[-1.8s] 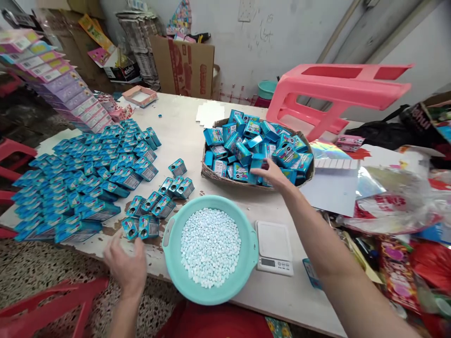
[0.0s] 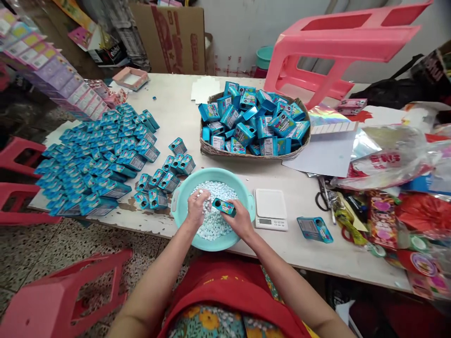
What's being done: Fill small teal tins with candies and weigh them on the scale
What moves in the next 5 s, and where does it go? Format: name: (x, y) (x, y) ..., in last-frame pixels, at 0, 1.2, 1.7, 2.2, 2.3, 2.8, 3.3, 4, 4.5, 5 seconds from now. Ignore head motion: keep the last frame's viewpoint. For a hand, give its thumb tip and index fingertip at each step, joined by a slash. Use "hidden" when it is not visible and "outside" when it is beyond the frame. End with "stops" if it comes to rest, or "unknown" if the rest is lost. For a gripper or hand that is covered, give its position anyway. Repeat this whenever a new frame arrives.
small teal candy tin: (224, 207) (218, 206) (232, 204) (226, 203) (225, 207) (224, 208) (225, 208) (228, 206) (231, 205) (278, 197)
handful of white candies: (204, 200) (208, 199) (208, 205) (208, 210) (208, 207) (210, 198) (213, 199) (218, 198) hidden hidden
left hand: (209, 193)/(208, 196) (207, 184)/(210, 193) (225, 225)/(213, 215) (216, 208)/(213, 206) (212, 198)/(209, 198) (208, 182)/(208, 189) (210, 181)/(211, 192) (221, 183)/(219, 193) (212, 179)/(212, 187) (241, 214)/(238, 210)
right hand: (221, 211)/(225, 203) (215, 213)/(216, 202) (229, 209)/(233, 200) (225, 207)/(228, 199) (223, 211)/(225, 203) (221, 213)/(224, 204) (222, 213)/(224, 204) (227, 211)/(228, 202) (229, 211)/(234, 201) (276, 200)/(284, 196)

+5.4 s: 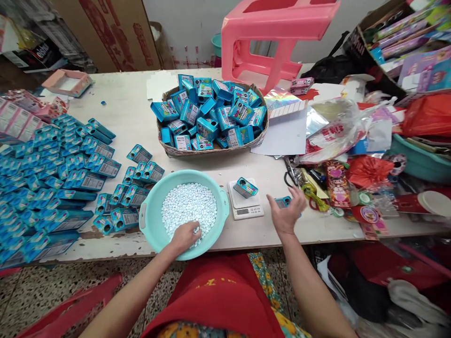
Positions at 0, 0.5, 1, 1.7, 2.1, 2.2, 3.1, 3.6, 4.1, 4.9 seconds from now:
small teal candy tin: (245, 188) (245, 188) (245, 188) (245, 188) (245, 188) (245, 188) (218, 174) (225, 232) (220, 228) (200, 219)
small teal candy tin: (283, 202) (290, 211) (216, 216) (204, 213) (264, 212) (280, 213) (254, 190) stops
left hand: (200, 229)/(199, 231) (178, 203)/(180, 208) (177, 190)/(179, 199) (175, 188)/(176, 197) (180, 198)/(181, 208) (187, 199)/(186, 210) (221, 180)/(219, 169) (206, 218)/(206, 209) unknown
right hand: (266, 197)/(287, 188) (285, 211)/(296, 207) (213, 222)/(216, 210) (200, 220)/(202, 208) (261, 219)/(268, 208) (276, 216)/(286, 207) (254, 190)/(260, 184) (223, 238)/(226, 228) (217, 236)/(222, 223) (193, 225)/(196, 213)

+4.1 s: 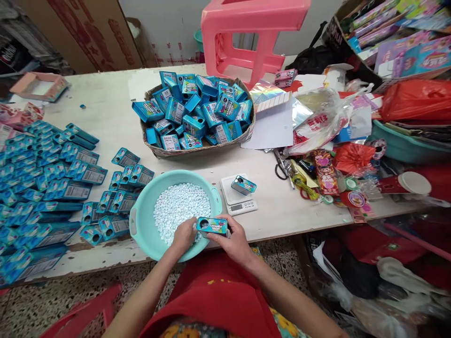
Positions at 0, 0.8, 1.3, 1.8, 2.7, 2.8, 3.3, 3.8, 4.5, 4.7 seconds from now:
small teal candy tin: (212, 227) (192, 220) (189, 216) (219, 217) (288, 208) (288, 209) (289, 211) (285, 213) (279, 207) (267, 198)
small teal candy tin: (244, 185) (244, 185) (244, 185) (244, 185) (244, 185) (244, 185) (244, 185) (244, 185) (244, 185) (221, 167)
right hand: (208, 235)/(214, 221) (184, 227)/(187, 214) (186, 224)/(189, 212) (216, 224)/(221, 210) (289, 208)/(296, 202) (288, 208)/(295, 203) (289, 211)/(297, 206) (284, 211)/(293, 206) (282, 207)/(289, 201) (265, 199)/(273, 192)

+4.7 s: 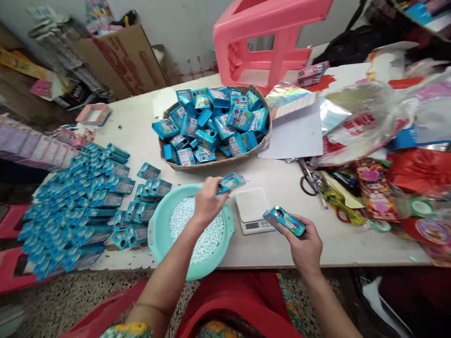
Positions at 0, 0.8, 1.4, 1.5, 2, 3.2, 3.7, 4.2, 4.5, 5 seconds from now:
small teal candy tin: (285, 222) (260, 206) (260, 207) (260, 207) (216, 220) (78, 221) (107, 218) stops
small teal candy tin: (230, 183) (126, 191) (128, 195) stops
small teal candy tin: hidden hidden hidden hidden hidden (200, 144) (191, 164) (190, 231) (223, 222) (213, 220)
left hand: (224, 191)/(220, 180) (132, 191)/(124, 194) (205, 215)/(206, 207) (212, 229)/(213, 220) (186, 232)/(188, 233) (88, 219)/(71, 221) (114, 218)/(110, 211) (191, 239)/(184, 220) (196, 208)/(194, 201) (206, 258)/(205, 248)
right hand: (279, 225)/(290, 217) (296, 231)/(297, 223) (256, 214)/(267, 203) (256, 213)/(264, 205) (210, 228)/(214, 215) (200, 153)/(209, 142) (196, 163)/(192, 164) (195, 243)/(204, 213) (215, 231)/(221, 220) (208, 228)/(216, 221)

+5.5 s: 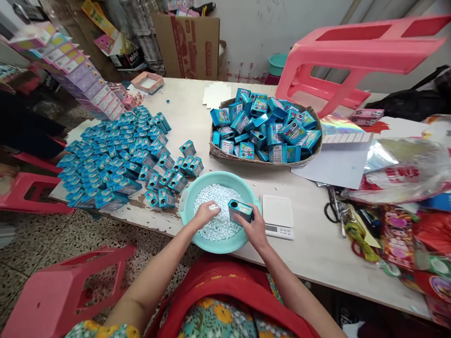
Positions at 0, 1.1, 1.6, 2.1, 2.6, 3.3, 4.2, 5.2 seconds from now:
small teal candy tin: (240, 211) (227, 210) (232, 211) (240, 209) (230, 212) (229, 211) (230, 208) (284, 205)
left hand: (220, 209)/(219, 211) (217, 187)/(219, 196) (209, 189)/(211, 193) (231, 234)/(227, 225) (220, 198)/(217, 199) (211, 182)/(216, 189) (215, 179)/(220, 190) (243, 228)/(244, 221)
right hand: (237, 214)/(243, 207) (224, 215)/(228, 207) (230, 218)/(235, 209) (236, 213)/(243, 207) (230, 217)/(232, 209) (225, 215)/(230, 207) (227, 212)/(232, 203) (283, 207)/(293, 206)

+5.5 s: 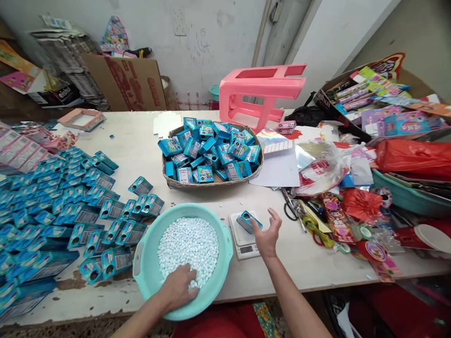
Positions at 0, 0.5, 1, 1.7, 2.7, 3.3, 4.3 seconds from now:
small teal candy tin: (238, 150) (233, 148) (240, 205) (201, 255) (195, 251) (212, 241) (199, 252)
left hand: (196, 287)/(196, 281) (193, 269)/(193, 270) (189, 240)/(188, 245) (179, 232)/(181, 239) (180, 233)/(183, 238) (209, 251)/(210, 249) (179, 244)/(178, 248)
right hand: (252, 217)/(266, 208) (229, 156)/(238, 139) (244, 195)/(231, 195) (195, 265)/(196, 251) (191, 262)/(190, 250) (208, 249)/(212, 235) (197, 261)/(199, 249)

